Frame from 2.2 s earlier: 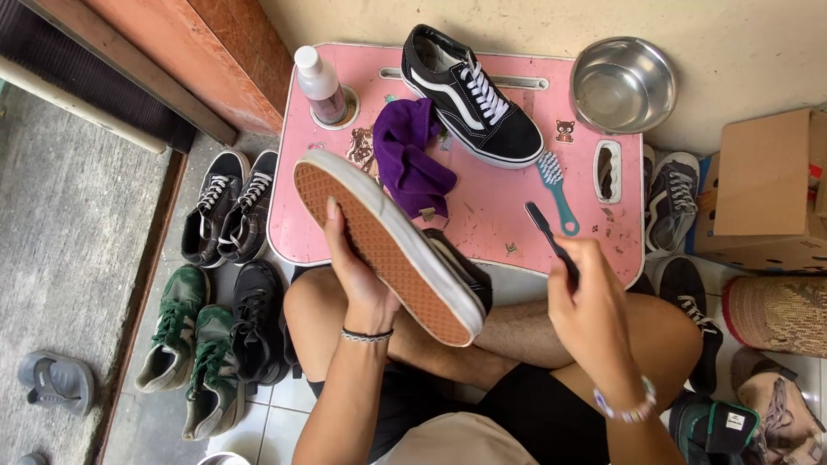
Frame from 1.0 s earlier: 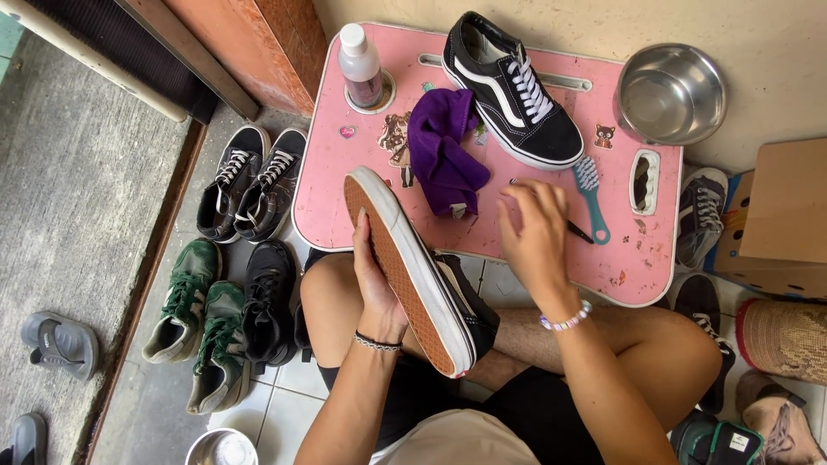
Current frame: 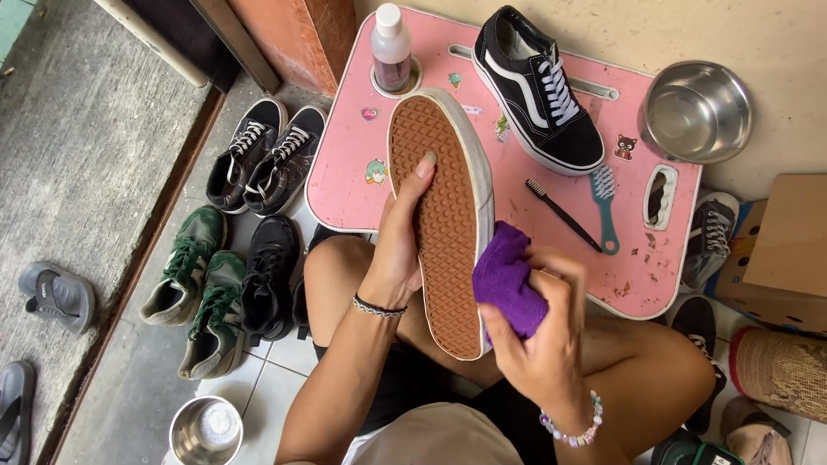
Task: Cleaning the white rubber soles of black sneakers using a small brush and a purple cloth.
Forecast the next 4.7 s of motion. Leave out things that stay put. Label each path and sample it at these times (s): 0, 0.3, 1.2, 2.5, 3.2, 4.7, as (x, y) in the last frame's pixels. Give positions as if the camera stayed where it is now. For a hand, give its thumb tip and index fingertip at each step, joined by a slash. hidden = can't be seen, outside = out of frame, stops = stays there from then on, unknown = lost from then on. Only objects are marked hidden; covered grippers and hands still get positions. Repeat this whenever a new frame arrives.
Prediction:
black sneaker with white stripe and brown sole: (442, 226) (467, 252) (485, 274) (465, 262) (430, 241) (444, 229)
purple cloth: (509, 278) (536, 249) (582, 237) (612, 230) (520, 208) (529, 210)
left hand: (422, 170)/(448, 169) (458, 188)/(459, 189) (497, 242)/(493, 214) (505, 287)/(477, 248) (480, 237)/(456, 213) (470, 247)/(469, 193)
right hand: (477, 304)/(519, 266) (504, 250)/(528, 234) (560, 237)/(570, 214) (610, 207)/(610, 188) (501, 202)/(509, 180) (525, 202)/(519, 187)

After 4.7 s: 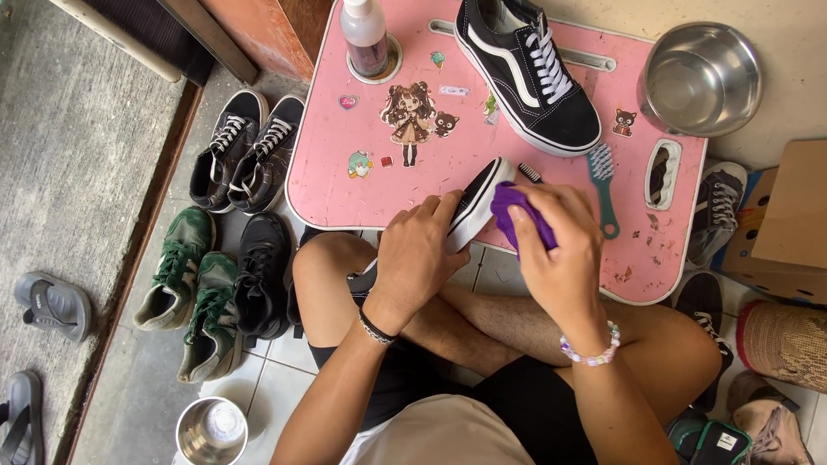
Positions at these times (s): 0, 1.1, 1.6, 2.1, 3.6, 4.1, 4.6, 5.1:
black sneaker with white stripe and brown sole: (433, 232) (480, 279) (488, 303) (490, 274) (509, 248) (511, 246) (502, 257) (492, 245)
purple cloth: (519, 216) (547, 329) (558, 378) (527, 377) (618, 309) (551, 341) (585, 343) (592, 350)
left hand: (461, 251)/(457, 193) (473, 320)/(508, 299) (507, 366)/(485, 273) (504, 315)/(498, 238) (442, 289)/(443, 270) (473, 283)/(478, 278) (496, 305)/(488, 298) (487, 305)/(491, 292)
right hand: (515, 205)/(509, 189) (566, 306)/(568, 236) (581, 346)/(578, 275) (544, 360)/(554, 270) (594, 294)/(641, 261) (520, 318)/(549, 292) (565, 328)/(587, 297) (538, 340)/(548, 332)

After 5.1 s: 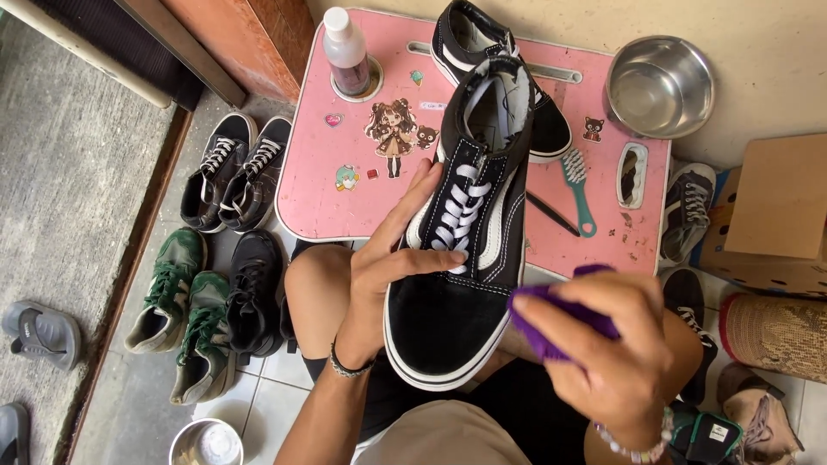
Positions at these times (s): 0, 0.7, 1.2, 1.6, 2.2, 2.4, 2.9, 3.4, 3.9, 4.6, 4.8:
black sneaker with white stripe and brown sole: (465, 226) (470, 247) (467, 240) (469, 242) (465, 238) (463, 241) (452, 233) (455, 215) (431, 209) (417, 219) (405, 213)
purple cloth: (562, 319) (569, 291) (541, 305) (596, 246) (577, 256) (569, 257) (594, 241) (568, 280) (572, 299) (552, 301) (529, 318)
left hand: (463, 281)/(466, 269) (450, 283)/(442, 282) (448, 268)/(434, 269) (421, 270)/(434, 274) (411, 279)/(424, 270) (414, 282)/(417, 266) (401, 275)/(385, 259) (417, 263)/(422, 238) (400, 232)/(373, 206) (456, 292)/(417, 232) (450, 289)/(423, 233)
right hand: (515, 315)/(521, 305) (530, 294)/(527, 273) (512, 310)/(506, 282) (570, 237)/(580, 208) (556, 235)/(570, 212) (548, 241)/(563, 214) (625, 196)/(618, 189) (582, 220)/(581, 185) (552, 273)/(582, 198) (528, 267)/(549, 211) (513, 280)/(517, 230)

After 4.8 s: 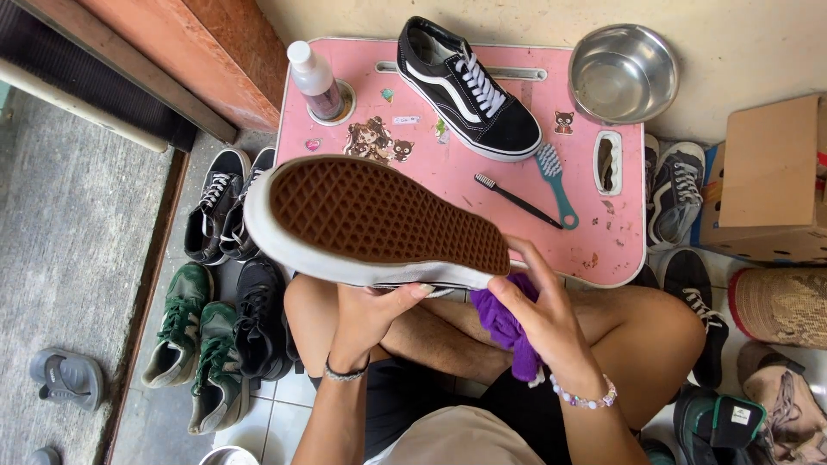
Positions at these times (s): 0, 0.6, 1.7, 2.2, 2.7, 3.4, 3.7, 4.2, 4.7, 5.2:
black sneaker with white stripe and brown sole: (381, 230) (398, 236) (415, 243) (421, 249) (419, 262) (415, 258) (420, 255) (423, 252) (426, 248) (426, 235)
purple cloth: (509, 320) (436, 452) (457, 319) (468, 314) (495, 269) (486, 261) (509, 256) (493, 272) (498, 269) (484, 282)
left hand: (432, 298)/(403, 247) (422, 265)/(397, 201) (417, 240)/(401, 213) (423, 249)/(405, 218) (437, 251)/(404, 226) (439, 246)/(396, 226) (441, 243)/(400, 220) (444, 244)/(406, 217) (449, 240)/(406, 214) (445, 221)/(406, 204)
right hand: (489, 284)/(491, 236) (446, 442)/(419, 444) (435, 305)/(435, 291) (443, 325)/(438, 281) (458, 267)/(453, 251) (474, 274)/(465, 232) (489, 258)/(487, 223) (466, 263)/(465, 235) (472, 254)/(469, 230) (456, 272)/(450, 246)

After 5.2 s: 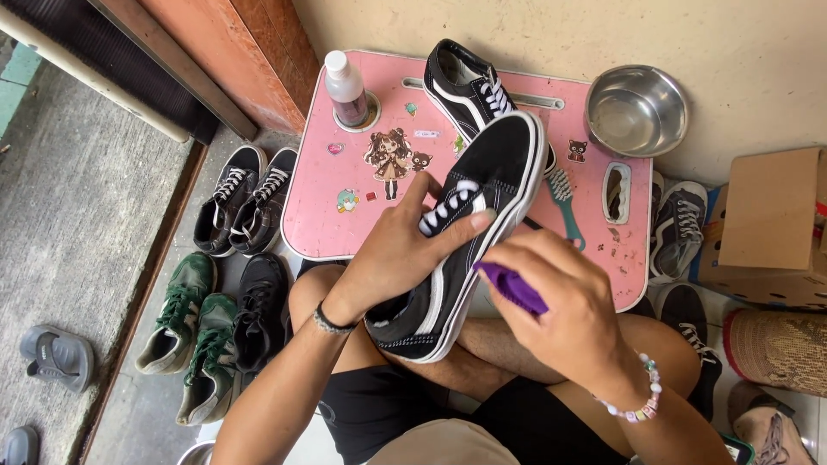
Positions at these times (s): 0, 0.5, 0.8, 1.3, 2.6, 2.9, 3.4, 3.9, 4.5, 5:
black sneaker with white stripe and brown sole: (459, 239) (464, 236) (465, 233) (465, 228) (460, 234) (454, 236) (467, 262) (457, 243) (476, 237) (487, 246)
purple cloth: (513, 288) (514, 288) (506, 295) (501, 298) (513, 271) (539, 220) (574, 173) (550, 263) (555, 273) (545, 287)
left hand: (480, 226)/(440, 208) (485, 217)/(447, 206) (485, 217)/(445, 206) (484, 207)/(447, 202) (484, 214)/(448, 204) (484, 222)/(443, 206) (497, 266)/(449, 223) (479, 258)/(427, 208) (478, 274)/(439, 206) (477, 284)/(450, 211)
right hand: (486, 277)/(484, 251) (488, 278)/(490, 251) (481, 285)/(480, 261) (471, 287)/(474, 268) (495, 259)/(488, 244) (515, 204)/(518, 195) (547, 162)/(554, 152) (527, 255)/(519, 244) (525, 250)/(547, 217) (512, 246)/(530, 227)

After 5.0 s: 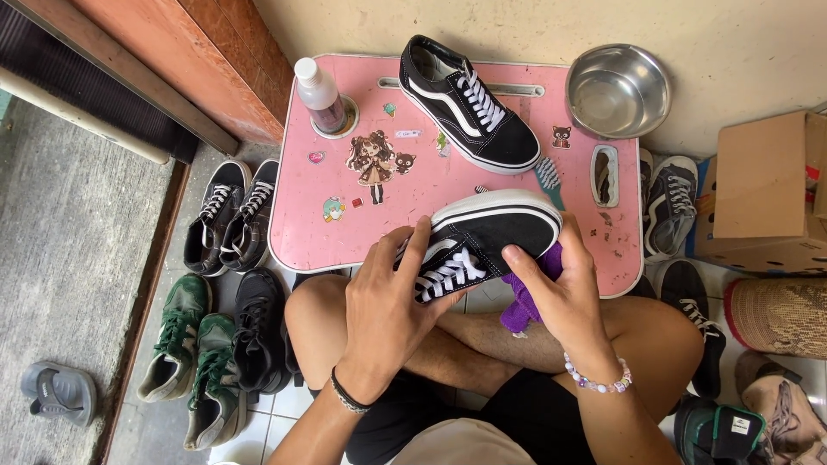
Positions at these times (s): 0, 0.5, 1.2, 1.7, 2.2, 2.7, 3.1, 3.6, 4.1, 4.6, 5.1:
black sneaker with white stripe and brown sole: (468, 249) (453, 257) (434, 233) (393, 214) (388, 209) stops
purple cloth: (530, 287) (526, 304) (502, 289) (518, 249) (452, 206) stops
left hand: (463, 288)/(427, 218) (455, 303)/(417, 213) (400, 240)/(394, 260) (380, 209)/(369, 218) (377, 204)/(373, 213) stops
right hand: (493, 248)/(509, 226) (534, 249)/(515, 232) (527, 232)/(508, 226) (515, 244)/(533, 197) (446, 201)/(454, 151) (447, 203)/(445, 161) stops

